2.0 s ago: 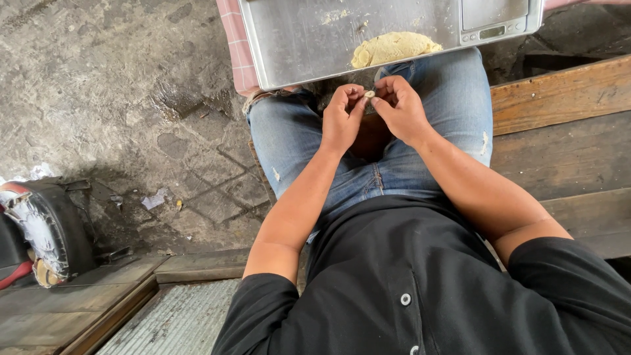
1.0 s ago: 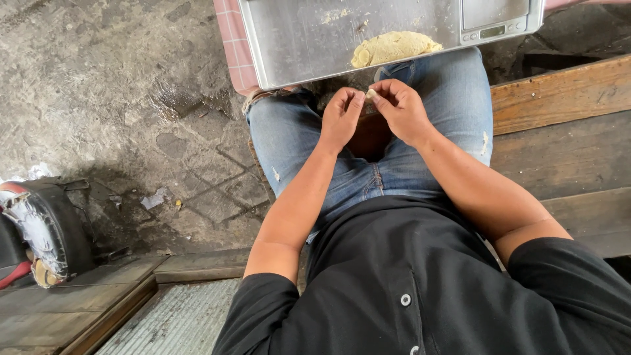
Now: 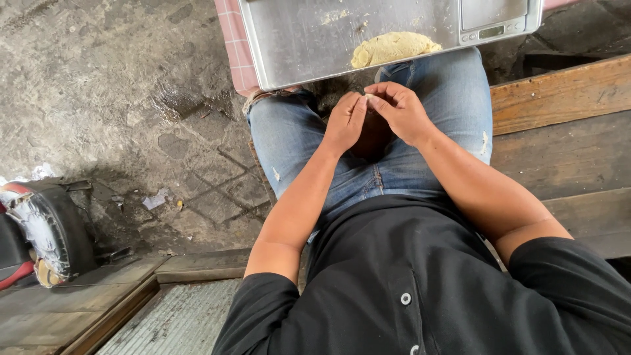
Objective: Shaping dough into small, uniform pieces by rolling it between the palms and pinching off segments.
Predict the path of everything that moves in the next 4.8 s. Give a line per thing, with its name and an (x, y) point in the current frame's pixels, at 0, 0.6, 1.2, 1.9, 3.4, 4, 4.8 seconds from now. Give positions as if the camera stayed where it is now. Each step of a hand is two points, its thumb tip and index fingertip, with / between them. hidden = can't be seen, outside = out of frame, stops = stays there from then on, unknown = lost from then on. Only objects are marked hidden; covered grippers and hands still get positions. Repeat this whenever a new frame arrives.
left hand: (363, 98)/(365, 114) (360, 98)/(360, 117) (361, 98)/(363, 115) (363, 98)/(363, 114) (368, 99)/(371, 98) (365, 98)/(364, 96) (364, 102)/(364, 99)

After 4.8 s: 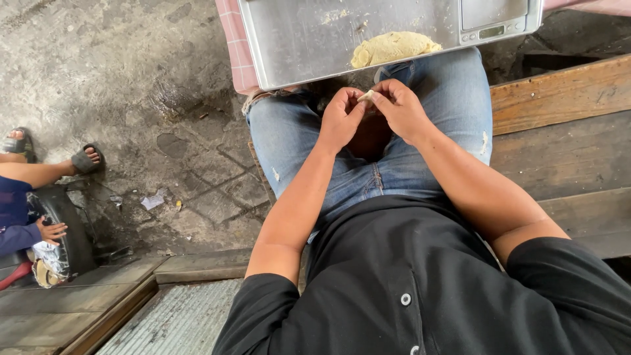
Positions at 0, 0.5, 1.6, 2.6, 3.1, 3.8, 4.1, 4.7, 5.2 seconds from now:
right hand: (372, 94)/(368, 92) (375, 96)/(372, 97) (377, 96)/(374, 99) (375, 94)/(371, 94) (374, 92)/(369, 86) (375, 96)/(371, 98) (374, 98)/(377, 84) (380, 91)/(372, 92) (376, 99)/(378, 77)

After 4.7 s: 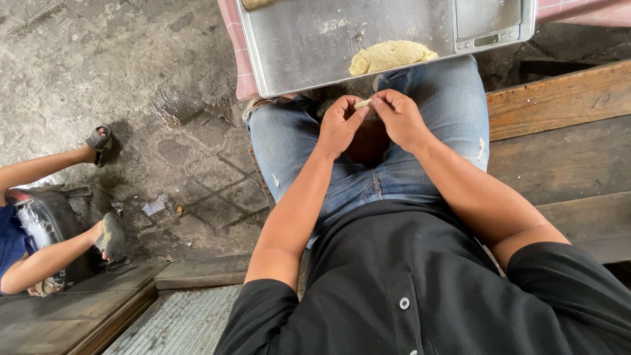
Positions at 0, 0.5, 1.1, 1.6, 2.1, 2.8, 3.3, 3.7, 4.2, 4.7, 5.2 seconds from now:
right hand: (378, 99)/(370, 100) (374, 106)/(375, 85) (370, 106)/(370, 102) (372, 109)/(375, 92) (372, 104)/(371, 103) (371, 107)/(373, 100) (370, 106)/(368, 94) (374, 108)/(372, 101) (372, 109)/(374, 104) (371, 108)/(374, 99) (369, 108)/(370, 102)

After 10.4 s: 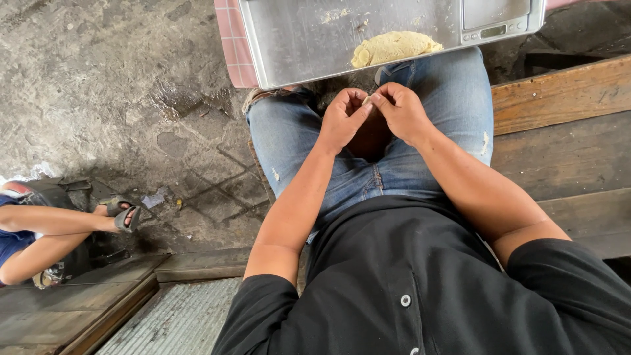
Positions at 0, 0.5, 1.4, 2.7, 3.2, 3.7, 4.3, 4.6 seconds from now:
right hand: (375, 95)/(373, 100) (377, 89)/(372, 98) (375, 96)/(372, 100) (374, 105)/(381, 80) (375, 100)/(382, 75) (376, 100)/(382, 74) (371, 106)/(374, 88) (369, 106)/(374, 86)

